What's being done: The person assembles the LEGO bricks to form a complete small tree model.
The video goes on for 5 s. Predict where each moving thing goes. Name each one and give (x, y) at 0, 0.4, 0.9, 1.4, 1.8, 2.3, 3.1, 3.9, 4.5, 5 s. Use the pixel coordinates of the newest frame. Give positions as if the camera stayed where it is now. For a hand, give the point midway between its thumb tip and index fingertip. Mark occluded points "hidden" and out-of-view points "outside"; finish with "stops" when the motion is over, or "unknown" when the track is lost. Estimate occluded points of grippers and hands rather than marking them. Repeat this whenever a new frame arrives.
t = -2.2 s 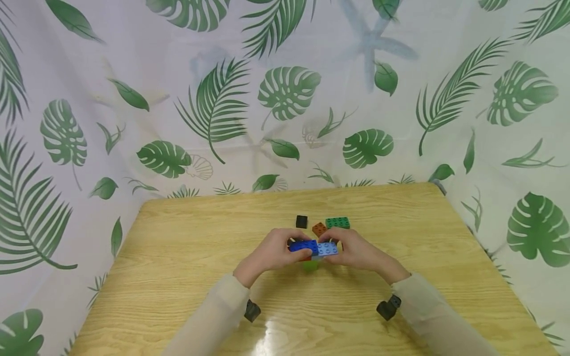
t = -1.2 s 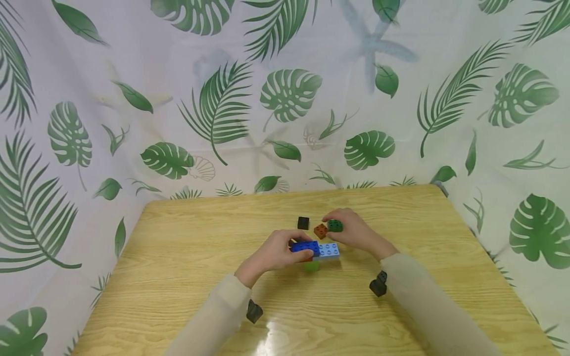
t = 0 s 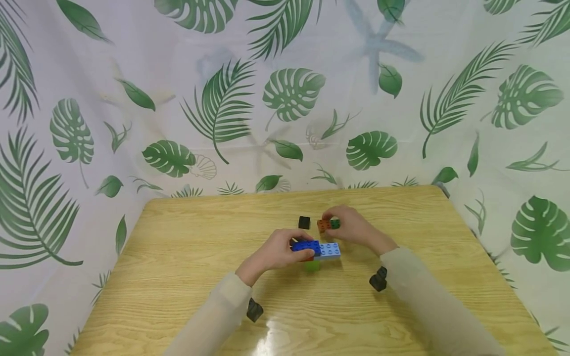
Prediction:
small brown LEGO brick: (323, 225) (327, 228) (327, 238) (326, 245) stops
right hand: (330, 222) (332, 224) (333, 234) (332, 241) (332, 242) (333, 243) (332, 244) (332, 243) (341, 226) (348, 220)

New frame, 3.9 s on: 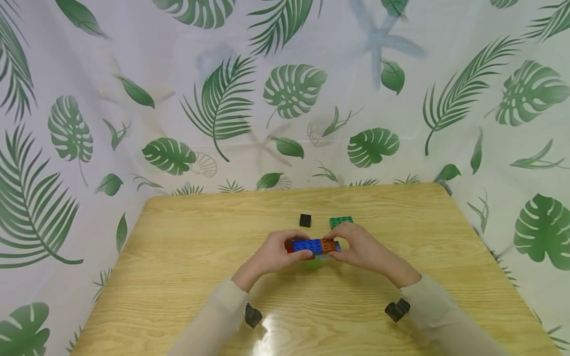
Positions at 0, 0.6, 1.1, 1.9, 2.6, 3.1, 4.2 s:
long dark green LEGO brick: (341, 222) (341, 222) (341, 222) (337, 220) (328, 217) (320, 229) (314, 244)
right hand: (333, 242) (342, 225) (350, 218) (345, 219) (339, 213) (332, 225) (329, 238)

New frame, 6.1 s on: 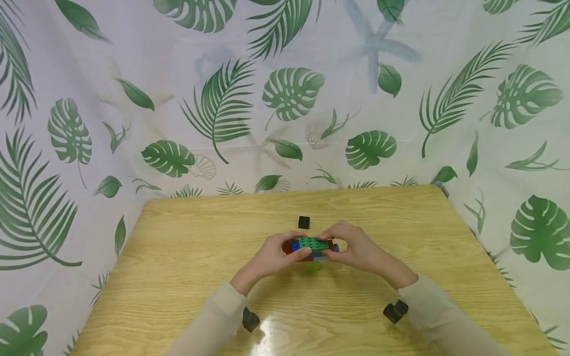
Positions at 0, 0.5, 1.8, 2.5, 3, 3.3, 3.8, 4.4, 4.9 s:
small black LEGO brick: (304, 222) (304, 222) (304, 221) (306, 218) (309, 217) (310, 221) (314, 232) (314, 239) (313, 239)
right hand: (327, 241) (326, 220) (313, 216) (315, 215) (317, 214) (318, 217) (322, 226) (323, 235) (322, 236)

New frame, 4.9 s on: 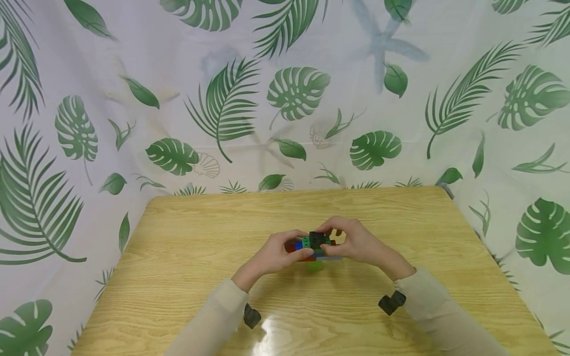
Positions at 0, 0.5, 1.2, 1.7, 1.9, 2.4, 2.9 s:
multicolored LEGO tree assembly: (314, 252) (314, 253) (315, 252) (314, 252) (314, 252) (309, 245) (292, 234)
small brown LEGO brick: hidden hidden hidden hidden (334, 249) (323, 237) (304, 226)
long dark green LEGO brick: (313, 244) (313, 245) (313, 244) (314, 244) (316, 246) (307, 232) (291, 219)
small black LEGO brick: (316, 239) (316, 240) (316, 240) (316, 240) (317, 241) (307, 222) (290, 212)
left hand: (319, 239) (318, 240) (318, 240) (318, 241) (317, 242) (309, 229) (291, 223)
right hand: (325, 236) (325, 236) (324, 237) (323, 237) (325, 236) (325, 231) (310, 224)

